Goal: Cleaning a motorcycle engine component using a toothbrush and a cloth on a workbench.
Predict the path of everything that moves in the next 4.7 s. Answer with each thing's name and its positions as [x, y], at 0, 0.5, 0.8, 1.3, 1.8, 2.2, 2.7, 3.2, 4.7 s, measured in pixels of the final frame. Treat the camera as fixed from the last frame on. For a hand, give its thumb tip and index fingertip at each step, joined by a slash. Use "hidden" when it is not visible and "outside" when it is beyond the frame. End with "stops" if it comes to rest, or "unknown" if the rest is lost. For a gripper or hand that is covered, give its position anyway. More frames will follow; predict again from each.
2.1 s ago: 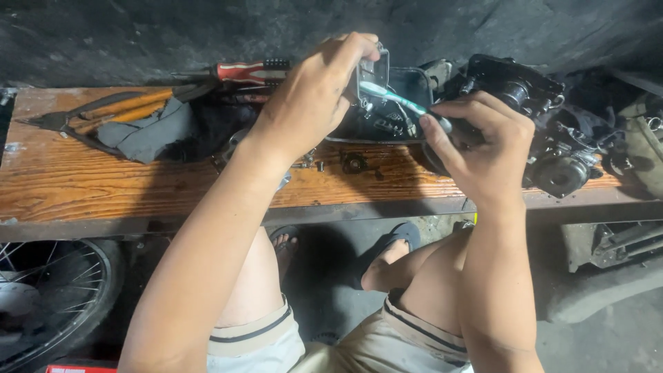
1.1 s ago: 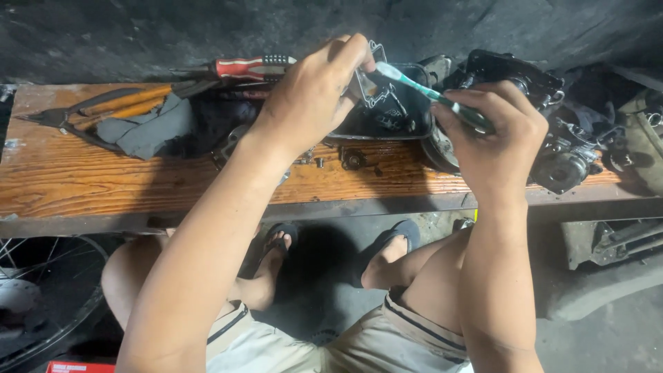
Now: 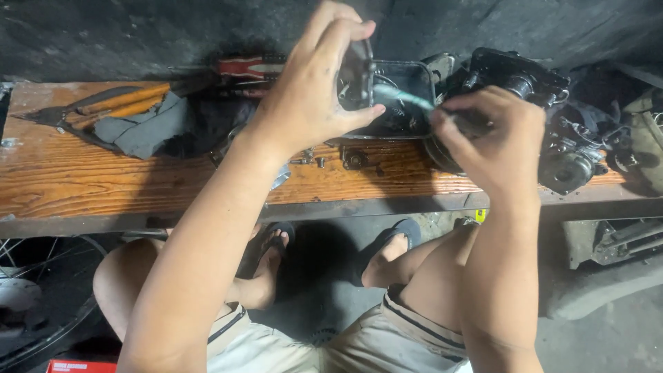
metal carburetor float bowl: [356, 75] [371, 73] [374, 77] [376, 74] [370, 87] [366, 79] [371, 59] [368, 73] [366, 59]
green and white toothbrush: [420, 103] [440, 75] [431, 87] [435, 88] [424, 92] [429, 96] [439, 81] [438, 79] [407, 119]
left hand: [387, 110]/[369, 33] [395, 104]/[384, 27] [392, 102]/[384, 35] [387, 87]/[384, 19] [369, 60]/[381, 30] [358, 51]/[383, 31] [375, 70]/[376, 6] [389, 106]/[388, 40] [383, 104]/[379, 11]
right hand: [438, 110]/[442, 107] [451, 89]/[456, 92] [436, 98]/[450, 86] [442, 97]/[455, 89] [427, 101]/[441, 91] [437, 102]/[448, 98] [450, 91]/[461, 90] [446, 92]/[455, 93] [414, 126]/[419, 118]

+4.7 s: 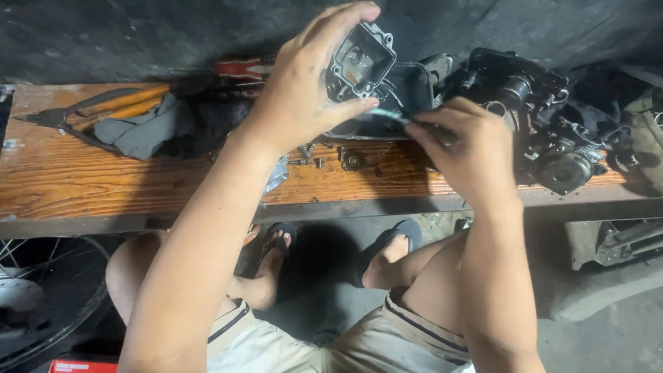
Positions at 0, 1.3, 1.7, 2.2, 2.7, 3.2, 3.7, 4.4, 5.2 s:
metal carburetor float bowl: [362, 60] [362, 69] [365, 75] [365, 67] [366, 67] [371, 81] [370, 82] [365, 74] [367, 74]
green and white toothbrush: [404, 120] [399, 98] [394, 91] [419, 103] [440, 78] [420, 75] [428, 73] [425, 94] [412, 97]
left hand: [379, 105]/[373, 13] [378, 114]/[372, 20] [382, 122]/[377, 33] [380, 113]/[366, 18] [382, 113]/[365, 10] [382, 118]/[361, 4] [378, 119]/[366, 8] [372, 111]/[381, 36] [375, 111]/[381, 35]
right hand: [410, 127]/[416, 118] [412, 112]/[418, 106] [410, 106]/[418, 100] [432, 111]/[439, 108] [453, 90]/[462, 87] [430, 91]/[440, 84] [438, 90]/[447, 84] [437, 101]/[445, 96] [422, 107]/[429, 103]

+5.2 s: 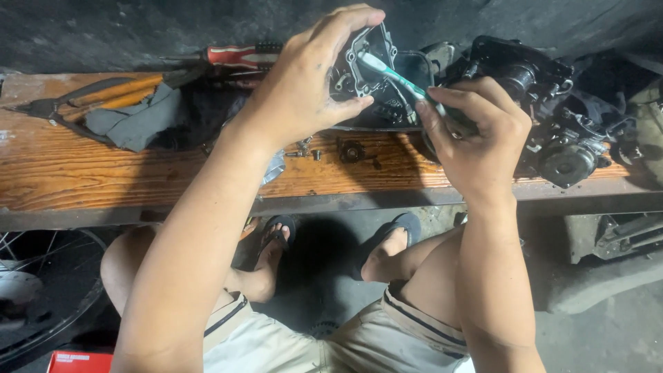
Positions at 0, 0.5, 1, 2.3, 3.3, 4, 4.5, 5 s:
metal carburetor float bowl: [366, 62] [364, 69] [362, 53] [363, 58] [368, 74] [373, 96] [345, 106] [340, 112]
green and white toothbrush: [412, 87] [414, 87] [422, 83] [438, 74] [435, 112] hidden hidden hidden
gray cloth: [137, 119] [137, 119] [137, 119] [137, 119] [137, 119] [137, 119] [137, 119] [107, 106]
left hand: [373, 101]/[380, 20] [369, 101]/[384, 26] [368, 97]/[370, 5] [367, 93]/[374, 8] [366, 103]/[391, 15] [336, 78]/[399, 51] [105, 112]/[76, 86] [102, 117]/[85, 118]
right hand: [422, 97]/[429, 93] [426, 100]/[435, 93] [431, 98]/[444, 90] [456, 87]/[460, 84] [406, 97]/[415, 57] [361, 113]/[393, 87] [334, 127]/[366, 93] [337, 127]/[365, 102]

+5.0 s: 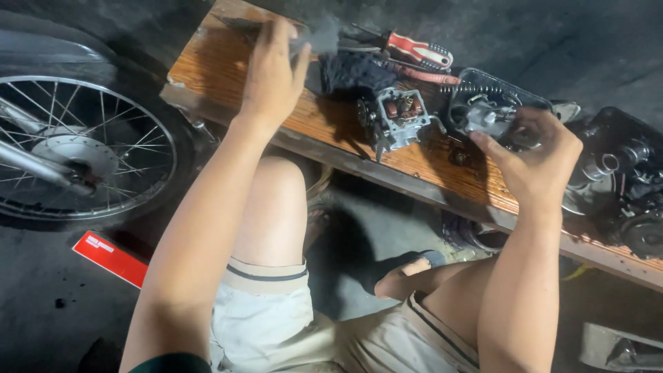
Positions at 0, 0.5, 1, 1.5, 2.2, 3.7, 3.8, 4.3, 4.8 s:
metal carburetor float bowl: [485, 117] [522, 112] [581, 145] [560, 131] [578, 107] [553, 98] [548, 104] [561, 95] [559, 94]
gray cloth: [314, 39] [499, 73] [571, 128] [516, 116] [538, 60] [602, 99] [601, 106] [594, 140] [590, 123]
left hand: [305, 46]/[294, 41] [489, 79]/[491, 45] [573, 124]/[553, 119] [528, 81]/[503, 71] [570, 29]/[563, 35] [549, 121]/[596, 63] [554, 136]/[581, 75] [539, 126]/[599, 61] [537, 113]/[600, 62]
right hand: [477, 128]/[509, 117] [512, 121]/[553, 122] [554, 149]/[590, 159] [560, 154]/[589, 152] [572, 131]/[607, 126] [615, 87]/[632, 73] [623, 85]/[646, 70] [591, 124]/[597, 118] [597, 104]/[612, 98]

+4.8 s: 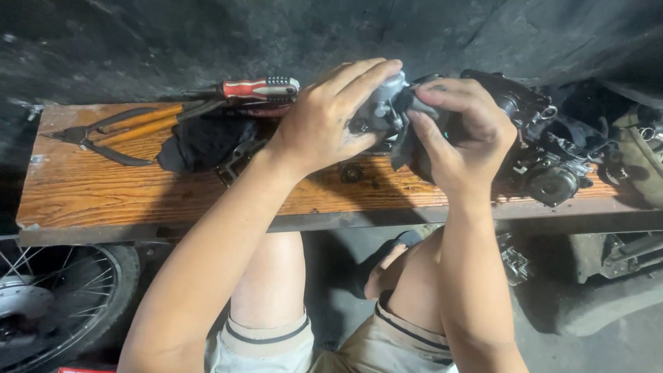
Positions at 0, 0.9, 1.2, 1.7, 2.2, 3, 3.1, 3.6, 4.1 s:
metal carburetor float bowl: [381, 104] [378, 91] [374, 85] [370, 97] [370, 86] [360, 70] [361, 71] [360, 67] [357, 67]
gray cloth: [416, 126] [423, 150] [413, 128] [402, 129] [410, 107] [374, 138] [365, 140] [363, 145] [362, 149]
left hand: [378, 123]/[395, 66] [394, 120]/[387, 55] [382, 109]/[376, 46] [401, 132]/[380, 54] [360, 71]/[391, 59] [357, 80]/[356, 55] [360, 83]/[357, 59] [360, 87]/[352, 65] [358, 87]/[349, 64]
right hand: [411, 107]/[420, 98] [411, 138]/[419, 124] [418, 121]/[436, 96] [418, 104]/[430, 90] [432, 95]/[447, 75] [383, 123]/[397, 111] [372, 128]/[388, 115] [365, 125]/[377, 122] [365, 126]/[380, 122]

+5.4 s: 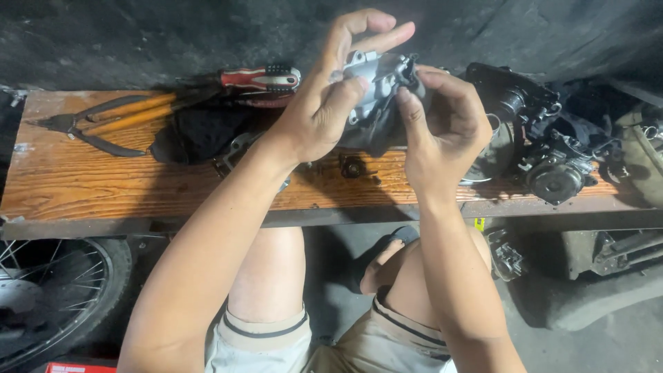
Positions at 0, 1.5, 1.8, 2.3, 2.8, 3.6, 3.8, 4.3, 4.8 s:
metal carburetor float bowl: [371, 83] [371, 114] [370, 117] [379, 111] [367, 92] [375, 81] [379, 80] [388, 91] [382, 83]
gray cloth: [392, 109] [409, 111] [405, 120] [429, 119] [429, 97] [412, 89] [417, 90] [440, 86] [459, 83]
left hand: [363, 78]/[385, 31] [362, 132]/[394, 39] [411, 166]/[397, 21] [409, 176]/[404, 26] [408, 146]/[395, 13] [381, 108]/[400, 16] [386, 106]/[400, 19] [410, 123]/[409, 62] [400, 113]/[402, 70]
right hand: [402, 90]/[420, 79] [405, 85]/[408, 71] [387, 118]/[383, 100] [421, 99]/[417, 88] [436, 85]/[450, 65] [400, 88]/[419, 74] [402, 90]/[432, 78] [442, 84]/[467, 75] [447, 85]/[500, 65]

